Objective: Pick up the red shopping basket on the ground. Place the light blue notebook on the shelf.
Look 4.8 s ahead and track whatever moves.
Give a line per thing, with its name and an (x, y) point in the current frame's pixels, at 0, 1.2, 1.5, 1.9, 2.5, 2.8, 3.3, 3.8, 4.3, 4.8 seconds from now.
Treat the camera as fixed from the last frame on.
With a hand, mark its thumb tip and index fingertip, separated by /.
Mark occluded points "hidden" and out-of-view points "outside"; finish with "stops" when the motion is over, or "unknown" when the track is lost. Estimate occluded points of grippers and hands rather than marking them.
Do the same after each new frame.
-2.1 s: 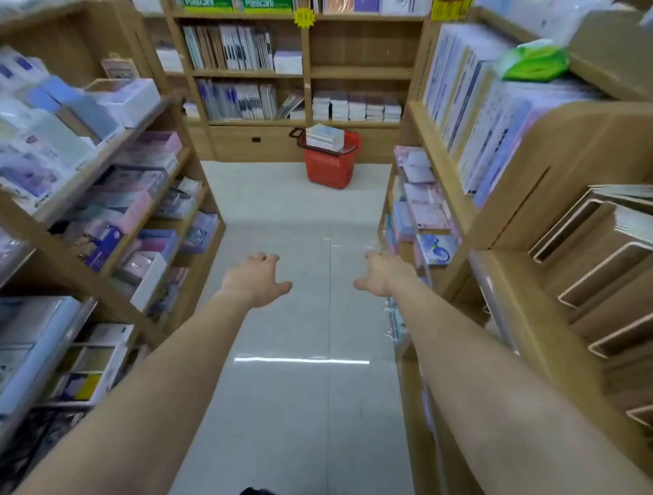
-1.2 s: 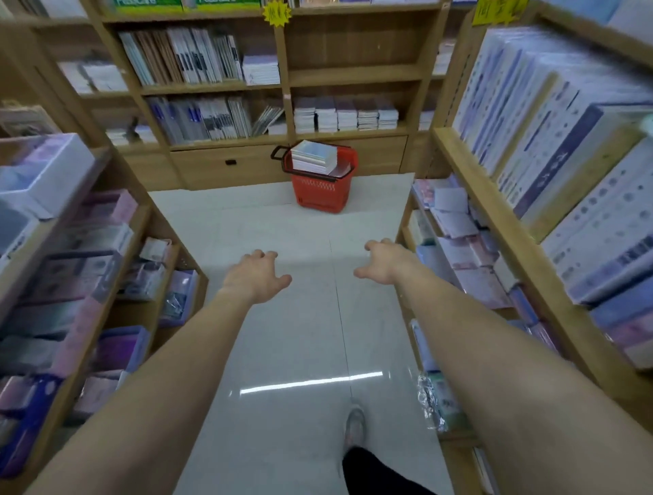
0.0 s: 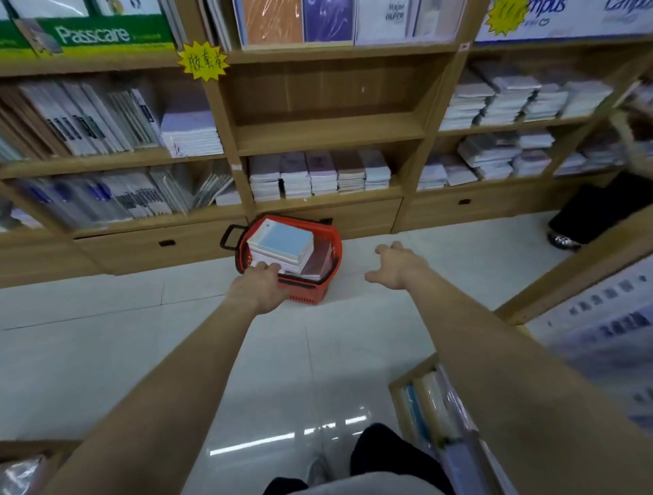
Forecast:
stack of light blue notebooks: (281, 240) (281, 240) (281, 240) (281, 240) (281, 240) (281, 240) (281, 238) (284, 239) (294, 243) (303, 243)
left hand: (290, 290)/(276, 270) (273, 142)/(255, 146) (285, 158)/(268, 166) (324, 179)/(306, 193) (315, 209)/(304, 225) (300, 231)/(292, 243) (290, 246)/(278, 252) (295, 246)/(282, 255) (306, 250)/(296, 260) (313, 243)/(302, 254)
right hand: (365, 275)/(380, 249) (302, 131)/(302, 125) (301, 138)/(291, 134) (331, 157)/(315, 157) (327, 190)/(316, 190) (311, 216)/(301, 214) (299, 239)/(290, 230) (299, 235)/(290, 230) (308, 236)/(299, 234) (311, 237)/(303, 233)

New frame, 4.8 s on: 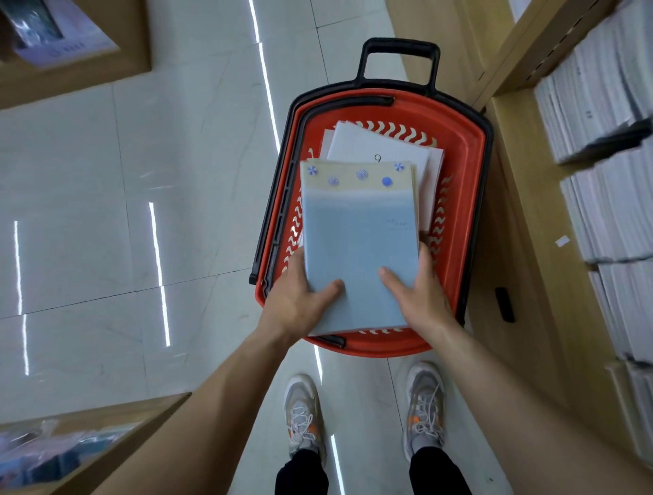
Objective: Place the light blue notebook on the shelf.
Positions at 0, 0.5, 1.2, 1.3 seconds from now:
stack of light blue notebooks: (360, 245) (359, 252) (331, 236) (324, 193)
left hand: (341, 277)/(315, 246) (339, 265)/(304, 236) (262, 265)/(198, 182) (184, 222)/(101, 81)
right hand: (379, 267)/(409, 244) (379, 261)/(402, 244) (386, 249)/(429, 222) (448, 206)/(514, 171)

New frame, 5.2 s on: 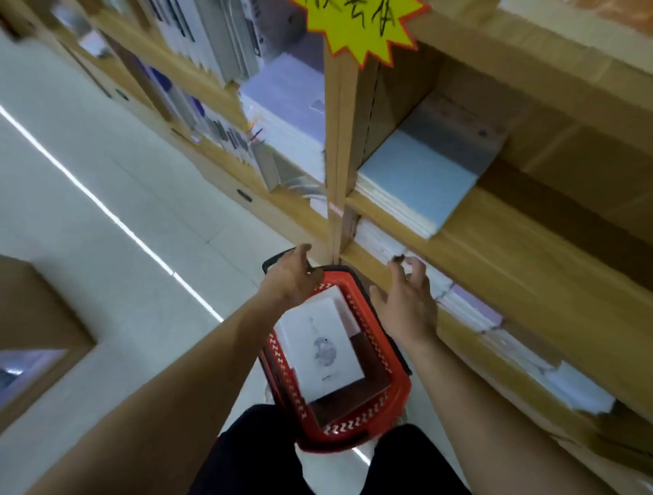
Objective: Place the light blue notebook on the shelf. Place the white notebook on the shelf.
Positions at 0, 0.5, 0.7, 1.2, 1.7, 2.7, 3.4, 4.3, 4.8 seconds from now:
stack of white notebooks with a moon print: (319, 349) (319, 349) (319, 349) (317, 346) (318, 346) (304, 345) (260, 366) (261, 353) (343, 329)
left hand: (322, 270)/(308, 246) (299, 370)/(280, 358) (300, 374)/(281, 364) (312, 366)/(289, 358) (319, 371)/(292, 356) (302, 355)/(278, 334) (255, 383)/(232, 368) (255, 360)/(219, 342) (322, 326)/(289, 282)
right hand: (372, 284)/(392, 258) (352, 349)/(360, 333) (337, 352)/(348, 332) (332, 354)/(347, 327) (328, 354)/(347, 327) (309, 355)/(332, 333) (269, 368)/(293, 337) (272, 350)/(306, 308) (364, 326)/(422, 286)

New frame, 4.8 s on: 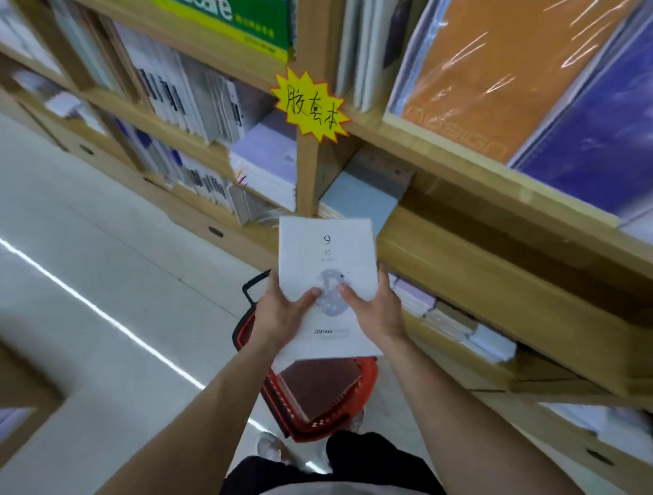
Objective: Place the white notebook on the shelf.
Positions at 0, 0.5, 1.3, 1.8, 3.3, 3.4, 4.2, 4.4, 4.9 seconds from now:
stack of white notebooks with a moon print: (328, 287) (371, 234) (361, 211) (366, 200) (367, 178) (368, 177) (364, 177) (365, 177) (370, 175)
left hand: (315, 288)/(290, 268) (357, 237)/(335, 219) (337, 226)/(328, 220) (344, 214)/(337, 211) (334, 228)/(326, 199) (334, 223)/(326, 197) (279, 220)/(277, 217) (280, 224)/(277, 220) (337, 244)/(334, 209)
right hand: (339, 284)/(370, 263) (379, 236)/(403, 228) (372, 216)/(407, 220) (366, 232)/(401, 219) (361, 201)/(387, 188) (362, 202)/(386, 191) (332, 196)/(347, 174) (333, 196)/(346, 173) (365, 226)/(387, 195)

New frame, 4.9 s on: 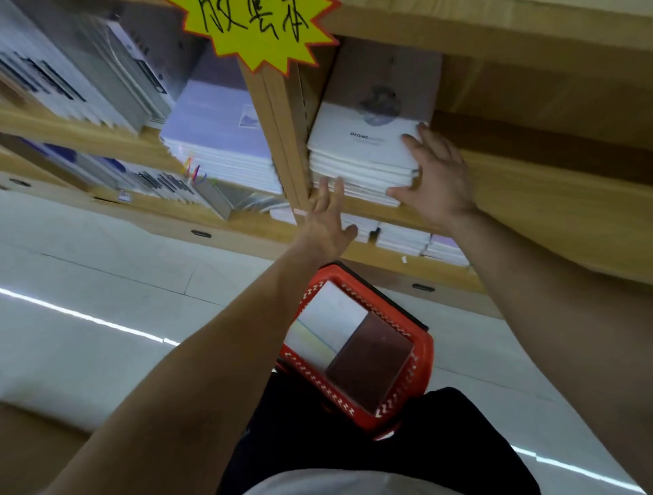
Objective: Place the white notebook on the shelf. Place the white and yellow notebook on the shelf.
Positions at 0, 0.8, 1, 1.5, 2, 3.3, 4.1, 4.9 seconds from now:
left hand: (354, 226)/(335, 177) (336, 207)/(330, 172) (312, 193)/(312, 175) (305, 197)/(302, 175) (322, 264)/(300, 240) (314, 330)/(296, 313) (322, 325)/(301, 308) (314, 333)/(306, 306)
right hand: (388, 190)/(408, 134) (391, 161)/(420, 124) (389, 139)/(425, 121) (376, 137)/(408, 127) (390, 229)/(408, 170) (354, 350)/(355, 315) (354, 354)/(357, 317) (336, 342)/(346, 311)

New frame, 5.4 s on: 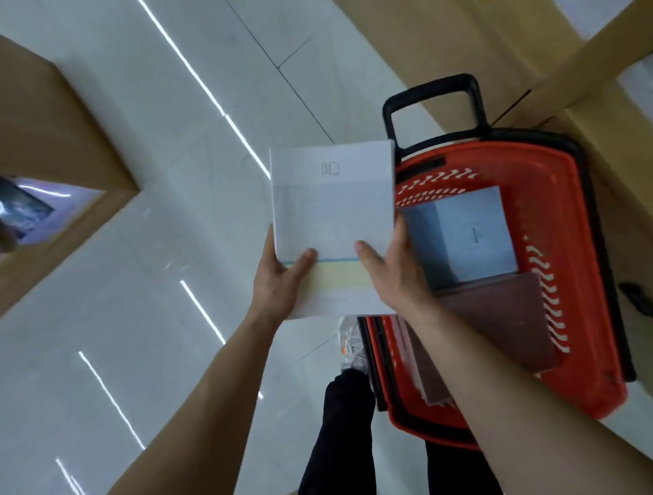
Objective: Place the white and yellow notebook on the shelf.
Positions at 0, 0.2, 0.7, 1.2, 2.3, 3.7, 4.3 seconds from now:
stack of white notebooks with a yellow stripe: (334, 229) (323, 230) (322, 251) hidden hidden hidden hidden
left hand: (312, 253)/(296, 228) (313, 252)/(288, 231) (325, 258)/(280, 228) unknown
right hand: (355, 244)/(389, 215) (355, 242)/(385, 206) (366, 247)/(406, 215) unknown

